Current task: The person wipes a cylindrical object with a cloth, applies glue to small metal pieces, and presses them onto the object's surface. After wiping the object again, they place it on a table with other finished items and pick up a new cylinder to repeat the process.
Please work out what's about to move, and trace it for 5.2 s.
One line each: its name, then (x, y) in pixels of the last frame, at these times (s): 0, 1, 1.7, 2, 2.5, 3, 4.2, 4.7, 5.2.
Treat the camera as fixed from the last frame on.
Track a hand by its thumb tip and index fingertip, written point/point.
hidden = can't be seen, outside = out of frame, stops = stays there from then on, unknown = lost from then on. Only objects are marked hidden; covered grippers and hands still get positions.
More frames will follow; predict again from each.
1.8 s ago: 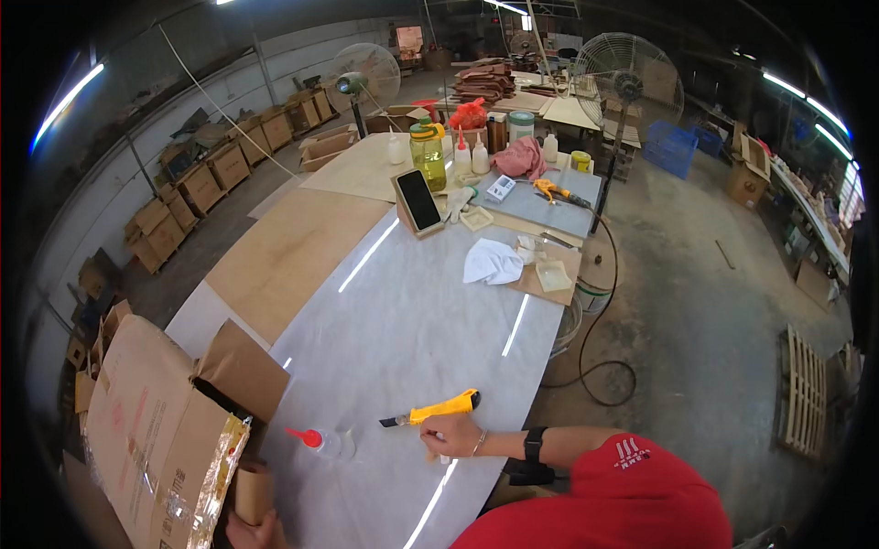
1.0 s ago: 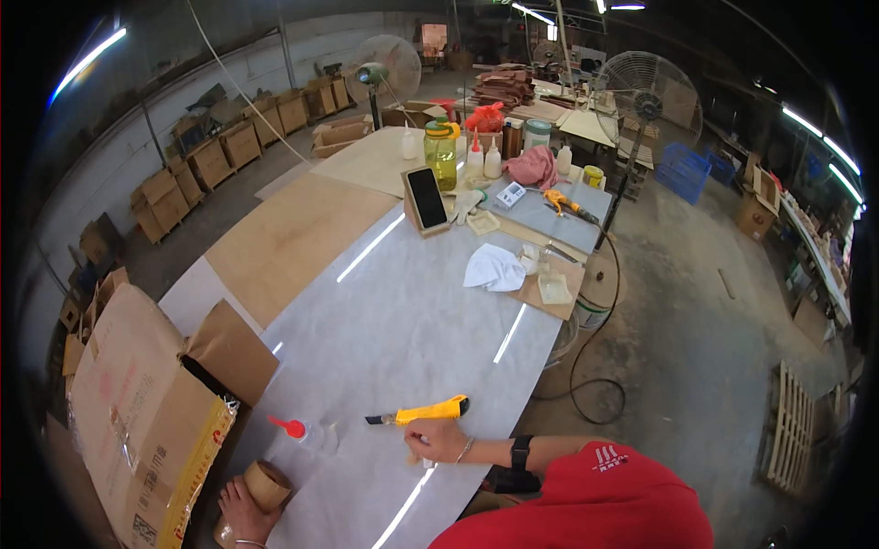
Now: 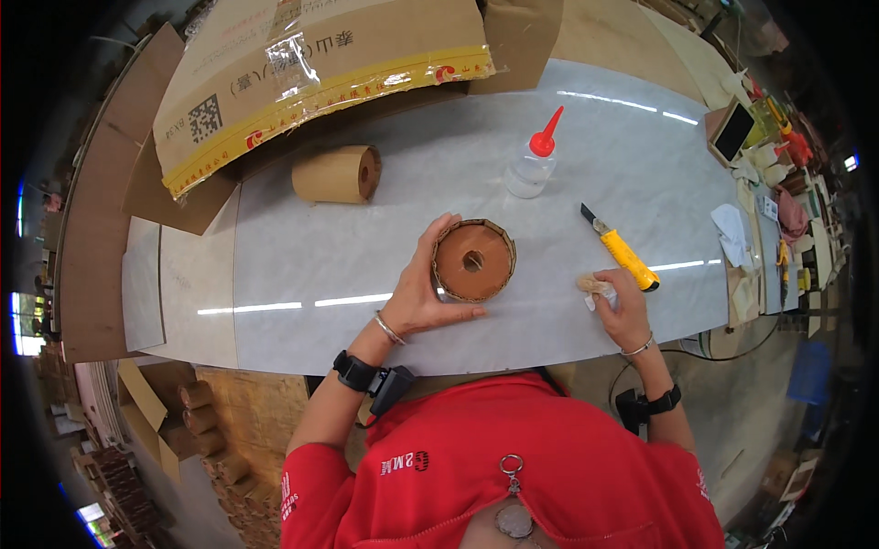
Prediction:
cardboard-wrapped brown wooden cylinder: (472, 262) (481, 273) (485, 273) stops
small stained white cloth: (595, 290) (456, 255) (478, 275) (481, 269) (485, 260) (490, 250) (509, 250) stops
left hand: (485, 311)/(450, 218) (503, 314)/(475, 234) (504, 312)/(474, 234) (506, 308)/(473, 233) (504, 314)/(473, 237) (507, 310)/(470, 233) (507, 309)/(476, 235) stops
right hand: (600, 290)/(600, 276) (473, 288)/(459, 274) (494, 287)/(486, 273) (490, 261)/(486, 246) (475, 288)/(464, 280) (497, 253)/(493, 241) (503, 254)/(508, 239) stops

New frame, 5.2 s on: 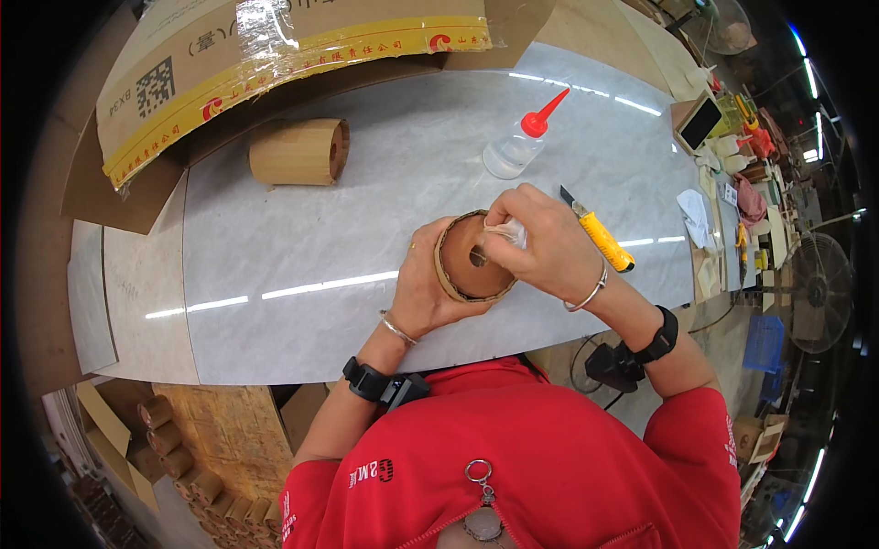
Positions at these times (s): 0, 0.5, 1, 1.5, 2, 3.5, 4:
left hand: (495, 295)/(461, 221) (499, 297)/(463, 222) (497, 298)/(461, 222) (495, 297)/(459, 223) (496, 296)/(460, 222) (496, 296)/(455, 220) (438, 337)/(402, 251)
right hand: (497, 239)/(500, 224) (501, 242)/(499, 225) (495, 256)/(488, 243) (492, 252)/(492, 243) (494, 252)/(493, 243) (495, 244)/(494, 242) (513, 233)/(505, 223)

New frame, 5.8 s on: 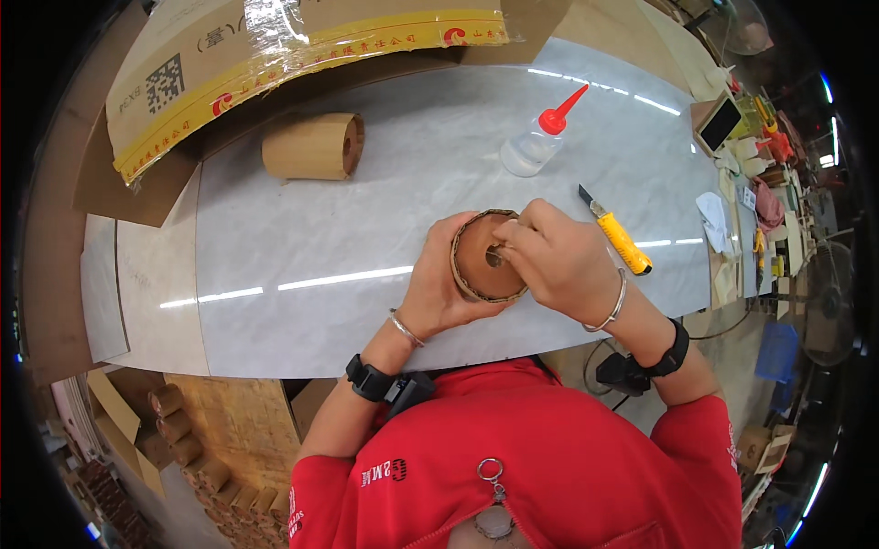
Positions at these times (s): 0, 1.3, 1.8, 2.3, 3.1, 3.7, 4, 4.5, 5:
cardboard-wrapped brown wooden cylinder: (489, 257) (492, 254) (492, 252) (498, 254) (500, 259) (510, 286) (526, 284) (510, 290) (516, 283)
small stained white cloth: hidden (528, 260) (478, 285) (510, 217) (536, 258) (495, 267) (550, 255) (495, 272) (545, 264)
left hand: (508, 303)/(475, 211) (514, 293)/(474, 217) (510, 296)/(468, 217) (510, 288)/(473, 215) (504, 308)/(469, 228) (526, 327)/(508, 242) (531, 327)/(514, 245) (525, 326)/(506, 251) (524, 320)/(507, 246)
right hand: (515, 253)/(513, 241) (518, 255)/(515, 245) (497, 284)/(491, 272) (524, 229)/(526, 223) (552, 265)/(548, 258) (509, 269)/(508, 261) (554, 260)/(561, 258) (508, 274)/(506, 265) (551, 262)/(553, 255)

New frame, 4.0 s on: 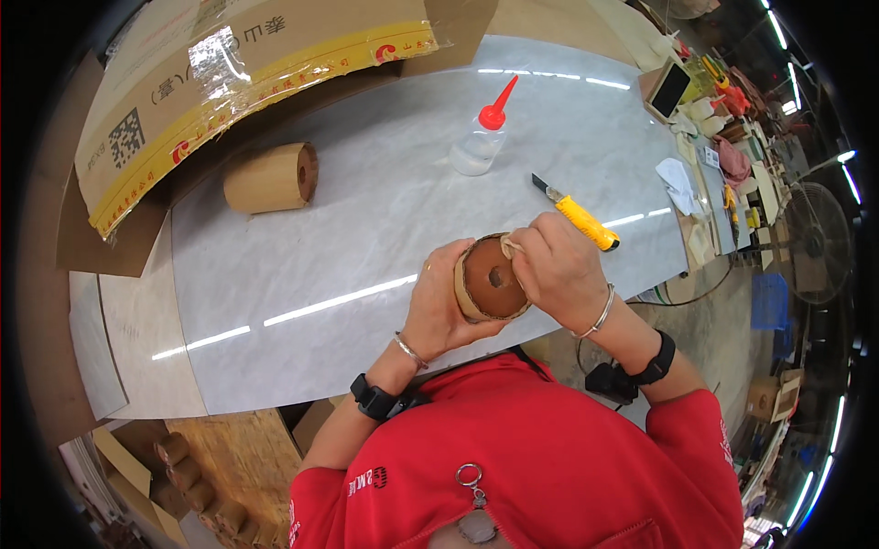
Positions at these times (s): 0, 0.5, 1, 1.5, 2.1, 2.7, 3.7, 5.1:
cardboard-wrapped brown wooden cylinder: (492, 279) (476, 287) (481, 279) (482, 279) (476, 280) (470, 284) (437, 286) hidden
small stained white cloth: (510, 246) (457, 272) (507, 256) (507, 259) (507, 251) hidden (510, 246) hidden
left hand: (506, 320)/(475, 242) (500, 319)/(467, 250) (498, 314)/(468, 245) (498, 314)/(465, 246) (495, 316)/(458, 248) (495, 320)/(460, 246) (462, 323)/(405, 250) (343, 427)/(335, 427)
right hand: (515, 250)/(520, 247) (470, 272)/(466, 263) (512, 253)/(513, 246) (512, 268)/(512, 258) (512, 255)/(512, 247) (484, 287)/(479, 280) (503, 231)/(501, 227) (328, 375)/(327, 364)

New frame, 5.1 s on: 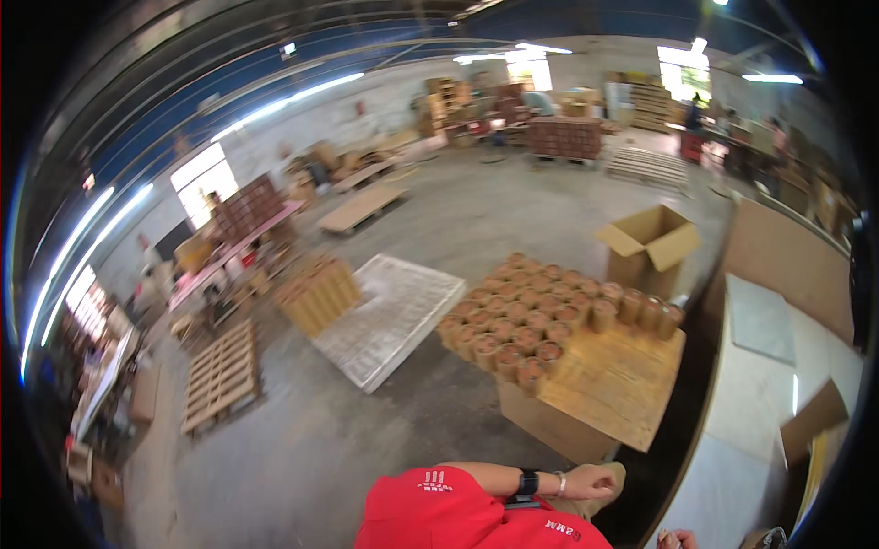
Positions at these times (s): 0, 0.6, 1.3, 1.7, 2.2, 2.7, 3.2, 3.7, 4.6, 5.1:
small stained white cloth: hidden hidden (634, 538) outside outside outside outside outside outside outside
left hand: (608, 496)/(609, 487) (573, 480)/(571, 475) (625, 524)/(635, 520) (629, 534)/(632, 534) outside outside outside outside outside outside
right hand: (665, 537)/(663, 536) (655, 531)/(652, 535) (645, 524)/(647, 528) (641, 533)/(642, 533) outside outside outside outside outside outside

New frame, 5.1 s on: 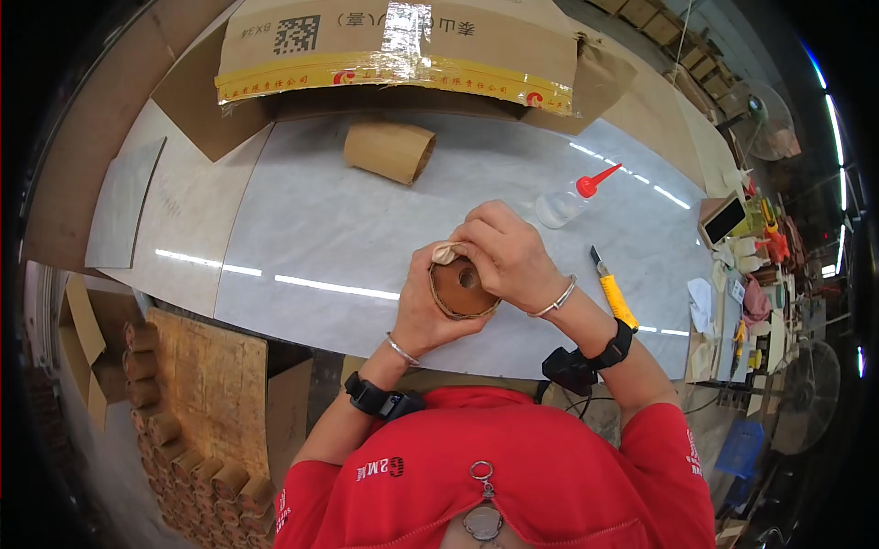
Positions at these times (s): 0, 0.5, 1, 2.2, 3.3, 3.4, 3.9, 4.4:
small stained white cloth: (444, 254) (445, 280) (470, 310) (480, 267) (486, 271) (474, 307) (473, 294) (461, 284)
left hand: (484, 316)/(444, 244) (483, 314)/(445, 243) (484, 314)/(448, 245) (487, 314)/(449, 247) (491, 318)/(456, 248) (490, 318)/(455, 249) (495, 319)/(461, 250) (496, 319)/(462, 251)
right hand: (461, 269)/(456, 258) (484, 278)/(468, 275) (502, 310)/(484, 306) (491, 286)/(492, 277) (497, 281)/(496, 273) (489, 311)/(485, 302) (491, 298)/(482, 288) (486, 294)/(473, 287)

